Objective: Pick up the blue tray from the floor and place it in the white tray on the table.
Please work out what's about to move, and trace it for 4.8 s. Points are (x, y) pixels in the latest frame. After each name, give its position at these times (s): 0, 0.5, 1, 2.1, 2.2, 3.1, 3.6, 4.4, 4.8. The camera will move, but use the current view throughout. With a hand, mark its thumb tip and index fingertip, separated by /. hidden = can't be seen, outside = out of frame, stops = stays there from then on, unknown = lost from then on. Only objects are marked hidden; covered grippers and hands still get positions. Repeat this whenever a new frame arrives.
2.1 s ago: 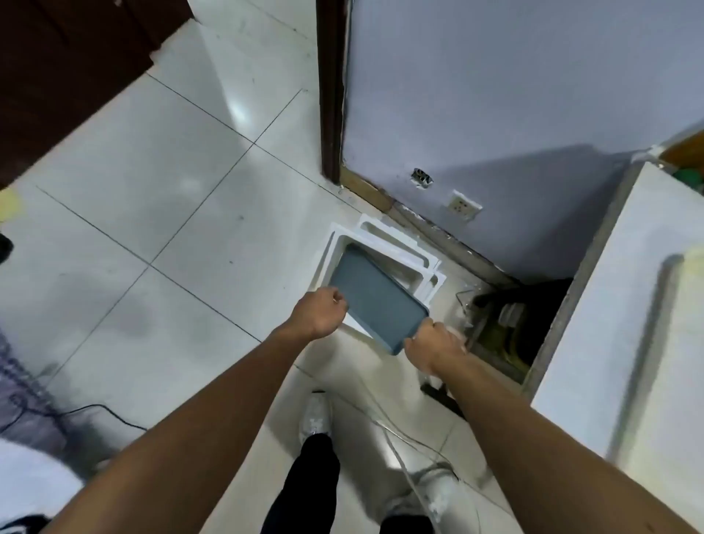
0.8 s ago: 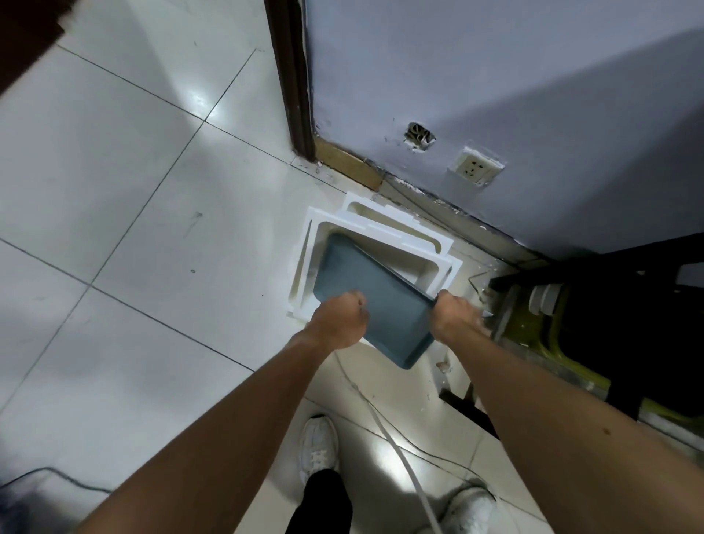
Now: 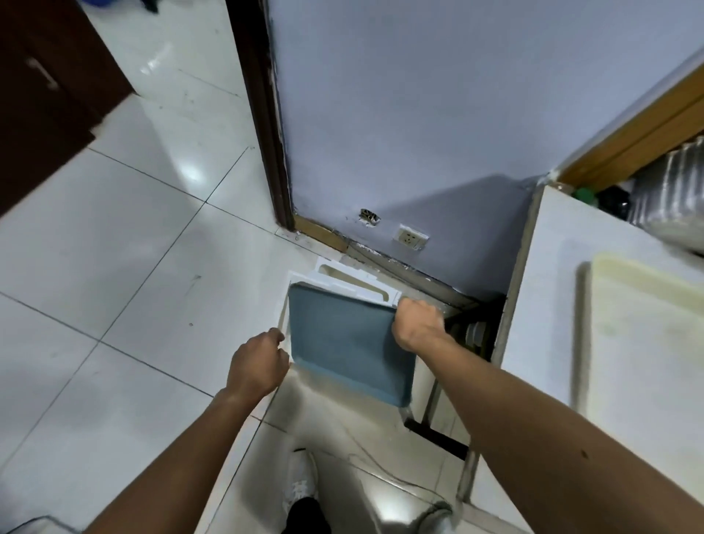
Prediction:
blue-gray flat tray: (350, 342) (363, 309) (545, 302) outside outside outside outside outside outside
left hand: (279, 348)/(279, 336) (259, 326)/(234, 306) (397, 258)/(376, 248) outside outside outside outside outside outside/(690, 518)
right hand: (408, 313)/(407, 306) (480, 269)/(459, 255) outside outside unknown

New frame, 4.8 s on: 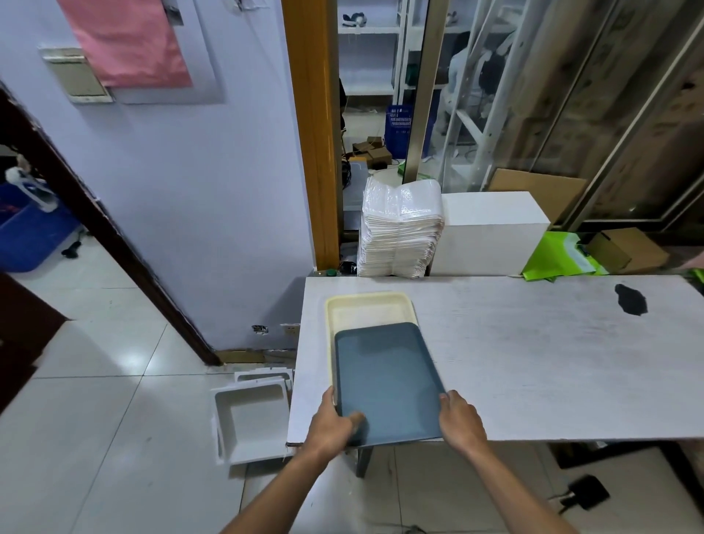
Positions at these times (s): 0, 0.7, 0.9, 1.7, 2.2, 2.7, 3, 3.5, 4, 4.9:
blue-gray flat tray: (387, 381) (380, 363) (379, 356) (377, 356) (374, 357) (374, 353) (375, 353) (375, 352) (374, 340) (374, 340)
left hand: (361, 415)/(340, 387) (369, 425)/(347, 372) (363, 412)/(342, 362) (354, 412)/(336, 369) (349, 412)/(332, 373) (343, 402)/(330, 378) (344, 403)/(331, 379) (351, 413)/(347, 379) (360, 424)/(356, 390) (252, 393)/(244, 376)
right hand: (446, 394)/(443, 407) (414, 389)/(429, 383) (409, 384)/(428, 369) (416, 398)/(430, 378) (406, 413)/(426, 400) (409, 404)/(427, 396) (412, 402)/(431, 389) (411, 402)/(427, 369) (419, 411)/(422, 384) (311, 385)/(319, 350)

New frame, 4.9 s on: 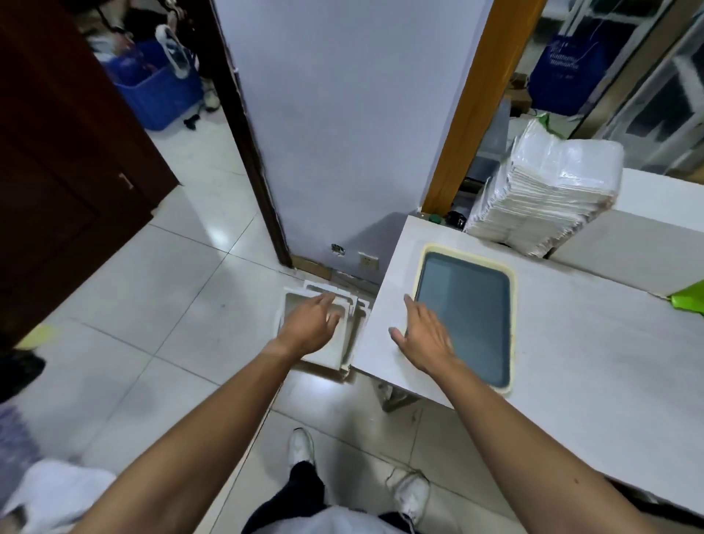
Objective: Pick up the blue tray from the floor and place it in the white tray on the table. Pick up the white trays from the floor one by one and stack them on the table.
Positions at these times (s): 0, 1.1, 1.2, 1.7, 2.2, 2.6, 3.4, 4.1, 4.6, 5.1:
deep white plastic tray: (316, 330) (316, 330) (316, 330) (313, 321) (310, 321) (308, 321) (308, 267) (347, 207) (436, 195) (524, 246)
left hand: (337, 312)/(332, 292) (281, 315)/(275, 312) (281, 311)/(275, 309) (287, 308)/(282, 304) (289, 303)/(282, 298) (284, 307)/(280, 303) (271, 269)/(266, 268) (290, 205)/(290, 210) (364, 166)/(354, 187) (442, 210)/(437, 216)
right hand: (393, 326)/(410, 295) (334, 314)/(347, 303) (336, 312)/(351, 305) (339, 317)/(354, 311) (337, 306)/(344, 313) (336, 303)/(340, 302) (347, 239)/(348, 243) (406, 172)/(416, 176) (529, 182)/(542, 182) (616, 251)/(628, 243)

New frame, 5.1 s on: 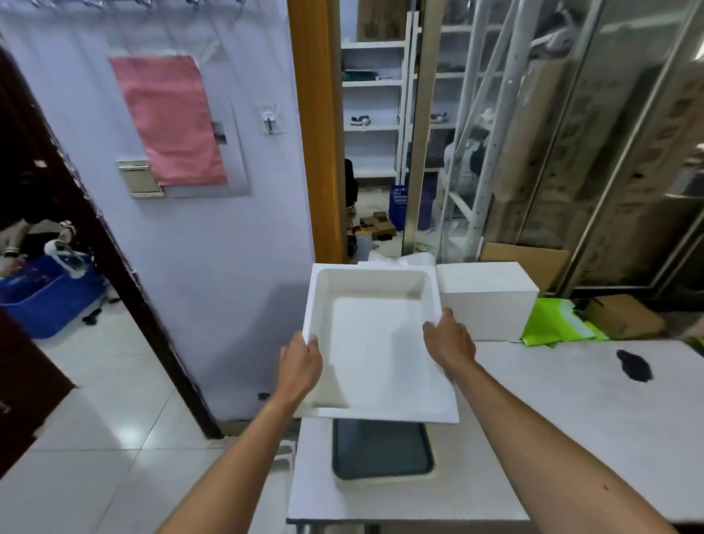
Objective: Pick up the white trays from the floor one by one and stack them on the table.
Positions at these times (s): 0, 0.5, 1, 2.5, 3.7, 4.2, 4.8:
deep white plastic tray: (375, 341) (381, 334) (378, 353) (376, 351) (368, 361) (378, 404) (381, 412)
left hand: (310, 335)/(311, 340) (316, 333)/(318, 336) (288, 328)/(268, 297) (305, 341)/(262, 327) (314, 375)/(315, 377) (324, 442)/(323, 410) (328, 450)/(326, 440)
right hand: (432, 325)/(440, 316) (438, 329)/(440, 329) (426, 300)/(427, 297) (443, 321)/(443, 318) (431, 373)/(435, 364) (437, 414)/(439, 401) (438, 427)/(441, 415)

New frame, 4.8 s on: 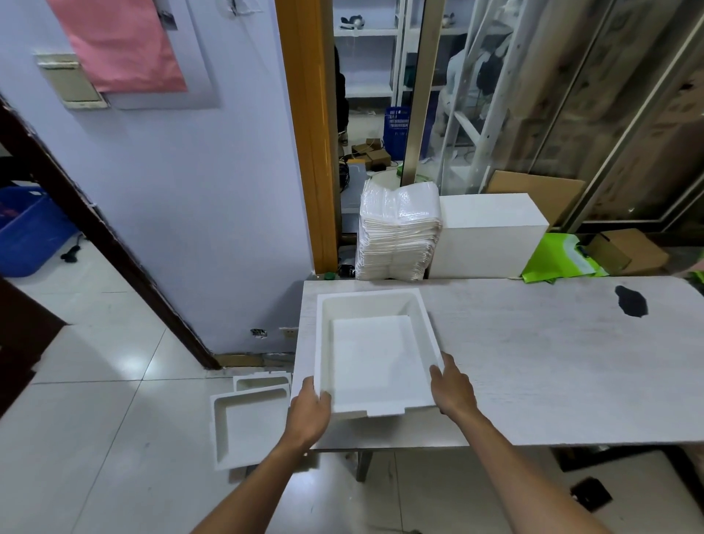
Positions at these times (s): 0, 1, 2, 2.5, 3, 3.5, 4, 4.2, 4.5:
deep white plastic tray: (376, 352) (373, 342) (369, 337) (371, 338) (371, 338) stops
left hand: (323, 390)/(321, 380) (313, 379)/(322, 381) (309, 362)/(314, 372) (312, 369)/(315, 373) (314, 370)/(317, 375) (284, 345)/(295, 354) (187, 363)/(201, 370) (155, 392)/(171, 395) (155, 423)/(168, 419)
right hand: (435, 366)/(437, 354) (428, 360)/(431, 363) (426, 352)/(423, 357) (426, 355)/(424, 363) (427, 352)/(427, 361) (390, 320)/(405, 307) (287, 334)/(296, 321) (254, 350)/(260, 339) (235, 375)/(244, 365)

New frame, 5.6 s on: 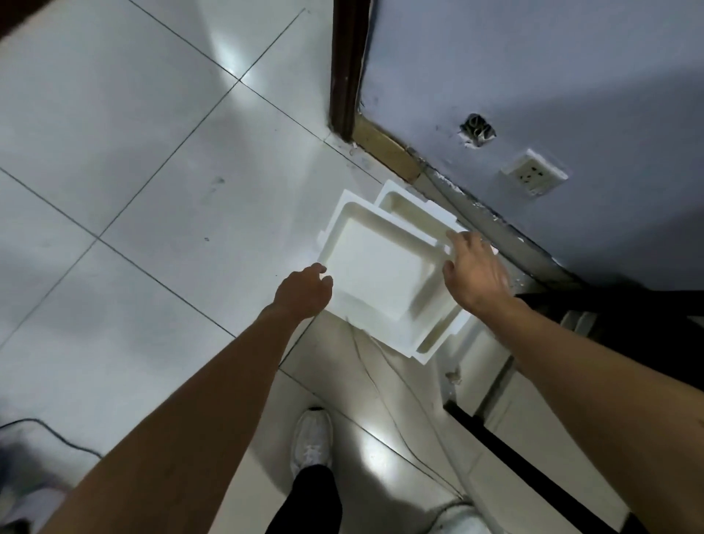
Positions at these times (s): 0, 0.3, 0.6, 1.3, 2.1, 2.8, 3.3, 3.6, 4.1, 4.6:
deep white plastic tray: (385, 275) (385, 275) (383, 272) (431, 236) hidden hidden hidden hidden hidden hidden
left hand: (330, 275)/(322, 273) (320, 284)/(314, 275) (322, 271)/(314, 261) (316, 243)/(298, 216) unknown
right hand: (453, 262)/(453, 234) (448, 260)/(449, 243) (462, 263)/(453, 251) (574, 205)/(555, 178) unknown

